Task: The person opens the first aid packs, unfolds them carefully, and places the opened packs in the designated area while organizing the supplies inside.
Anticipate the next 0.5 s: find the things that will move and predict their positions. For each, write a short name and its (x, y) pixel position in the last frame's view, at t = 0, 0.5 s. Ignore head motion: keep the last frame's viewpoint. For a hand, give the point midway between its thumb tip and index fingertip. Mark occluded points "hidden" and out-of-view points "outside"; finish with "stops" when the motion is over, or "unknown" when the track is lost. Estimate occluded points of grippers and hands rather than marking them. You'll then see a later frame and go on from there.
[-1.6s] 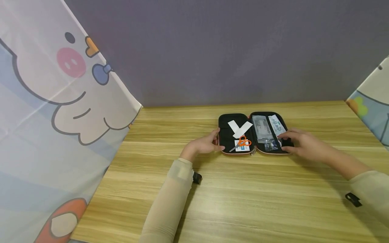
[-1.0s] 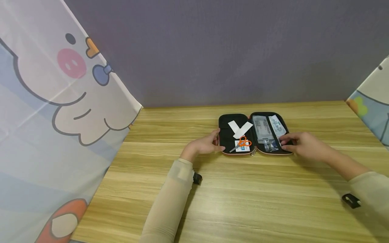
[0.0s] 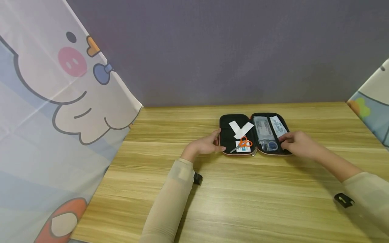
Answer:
right hand: (285, 144) (278, 133)

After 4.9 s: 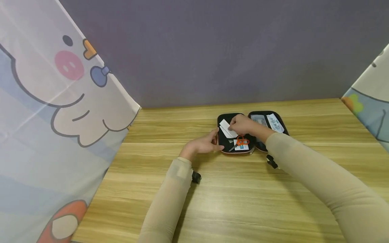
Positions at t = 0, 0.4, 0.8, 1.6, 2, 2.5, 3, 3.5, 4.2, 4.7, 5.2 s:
white wrapped bandage strip: (227, 132) (228, 133) (228, 132) (232, 123) (230, 133) (231, 133) (231, 133) (231, 130) (230, 129) stops
right hand: (230, 131) (231, 135) (230, 133) (236, 125) (236, 136) (236, 138) (238, 135) (237, 132) (240, 130) (238, 129) (236, 130)

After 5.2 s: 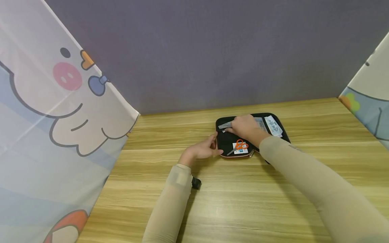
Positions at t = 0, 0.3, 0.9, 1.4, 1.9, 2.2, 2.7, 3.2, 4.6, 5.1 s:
small orange-handled scissors: (238, 147) (238, 147) (237, 147) (237, 145) (237, 146) (237, 145) (238, 139) (234, 126) (232, 138) (234, 138)
white and blue wipe packet: (240, 148) (240, 148) (240, 148) (240, 148) (240, 148) (240, 148) (240, 147) (235, 135) (236, 151) (236, 151)
right hand: (234, 133) (234, 135) (239, 148) (242, 149) (242, 149) (242, 149) (241, 144) (235, 131) (234, 142) (238, 139)

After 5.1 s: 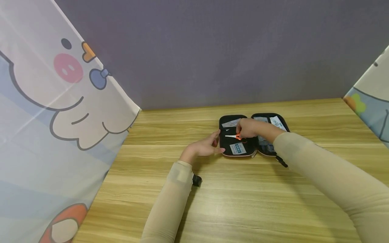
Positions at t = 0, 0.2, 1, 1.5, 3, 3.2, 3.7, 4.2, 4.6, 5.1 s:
small orange-handled scissors: (237, 136) (239, 138) (242, 140) (246, 142) (244, 151) stops
left hand: (224, 140) (224, 140) (224, 140) (225, 141) (225, 141) (224, 142) (225, 142) (225, 141) (220, 142) (214, 137)
right hand: (241, 137) (242, 136) (244, 138) (247, 140) (245, 142) (244, 143) (244, 144) (244, 144) (239, 144) (254, 127)

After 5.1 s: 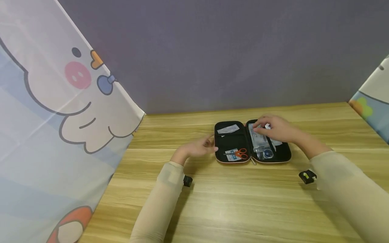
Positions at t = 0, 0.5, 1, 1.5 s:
left hand: (217, 140) (209, 114) (209, 119) (211, 119)
right hand: (256, 130) (290, 108) (288, 117) (291, 118)

